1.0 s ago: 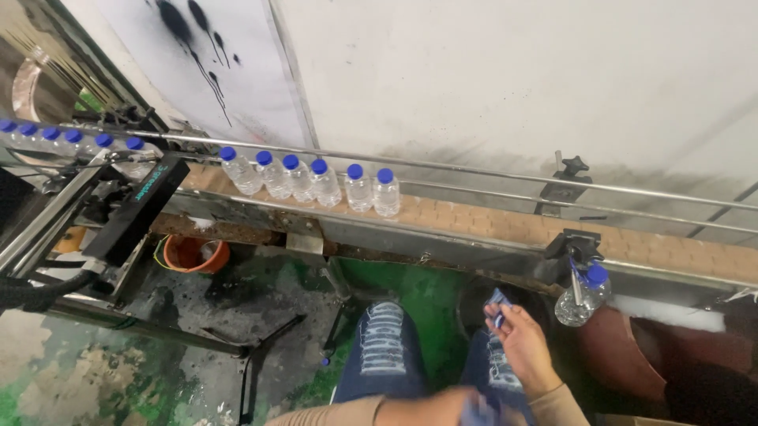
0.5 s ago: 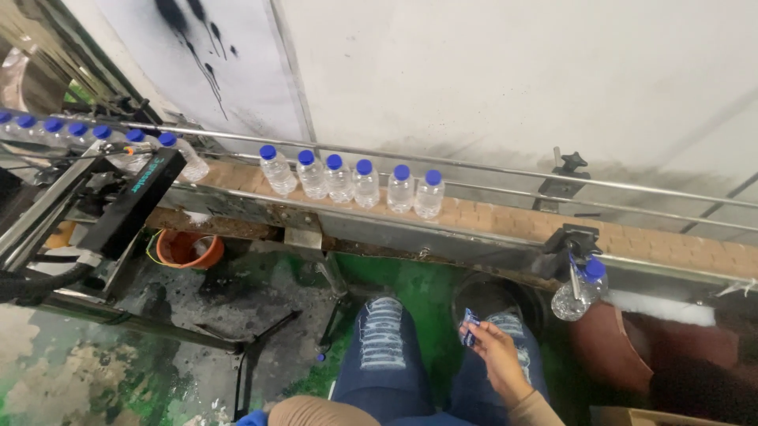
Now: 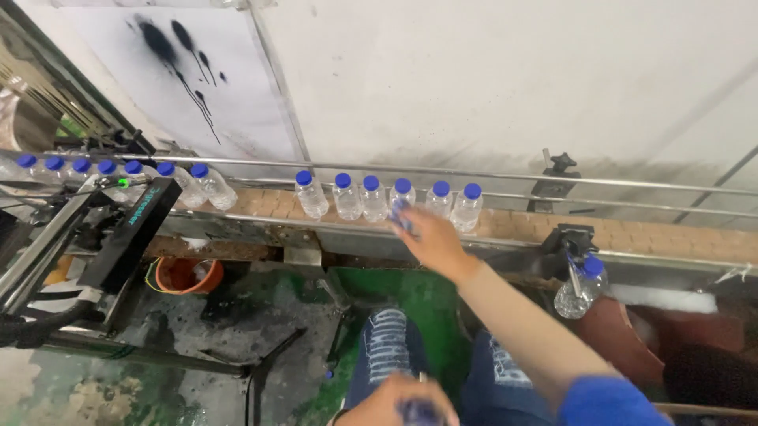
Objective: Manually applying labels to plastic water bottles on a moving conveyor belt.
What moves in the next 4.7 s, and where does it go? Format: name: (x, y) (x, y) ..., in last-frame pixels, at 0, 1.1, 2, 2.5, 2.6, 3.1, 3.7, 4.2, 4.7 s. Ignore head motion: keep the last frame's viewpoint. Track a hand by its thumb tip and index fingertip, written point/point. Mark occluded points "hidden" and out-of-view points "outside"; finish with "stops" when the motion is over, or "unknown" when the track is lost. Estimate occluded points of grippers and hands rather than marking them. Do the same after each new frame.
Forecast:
bunch of blue bottle labels: (418, 413) (419, 357) (424, 355) (431, 356) (431, 355) (425, 352) (421, 356) (424, 354) (432, 361)
blue sleeve label: (400, 215) (650, 196) (650, 196) (650, 196) (650, 196) (650, 196) (650, 196) (650, 196) hidden
blue sleeve label: hidden hidden (515, 169) (426, 179) (435, 200) outside stops
blue sleeve label: hidden hidden hidden hidden hidden hidden (479, 338) (502, 284) (546, 181)
left hand: outside/(453, 413) (433, 354)/(429, 349) (430, 351)/(438, 345) (444, 357)/(442, 353) (444, 356)/(441, 350) (437, 350)/(433, 348) (436, 350)/(438, 353) (434, 346)/(435, 346) (438, 356)/(445, 353)
right hand: (391, 226)/(391, 210) (436, 272)/(436, 252) (437, 192)/(435, 185) (407, 195)/(392, 174) (421, 202)/(417, 207) (441, 244)/(437, 229) (452, 344)/(453, 350) (460, 308)/(457, 308) (495, 194)/(497, 199)

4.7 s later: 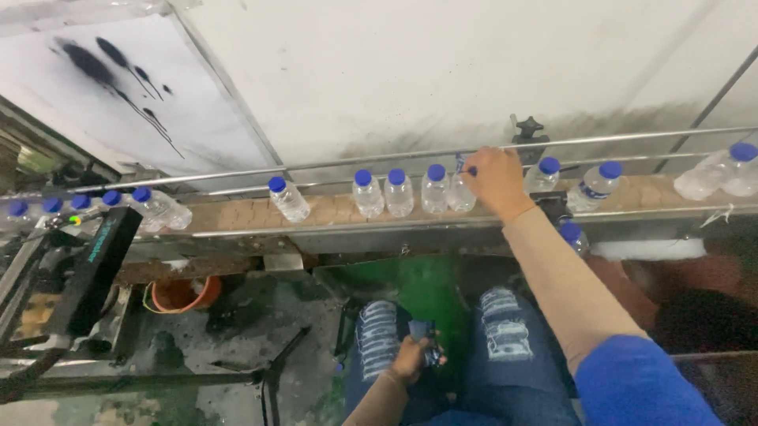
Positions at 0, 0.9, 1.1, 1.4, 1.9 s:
blue sleeve label: (464, 166) (605, 256) stops
blue sleeve label: hidden hidden (435, 338) (434, 276) (446, 168)
right hand: (462, 170)/(466, 175) (423, 350)/(431, 323) (435, 347)/(440, 349) (432, 267)/(434, 272) (449, 186)/(437, 158)

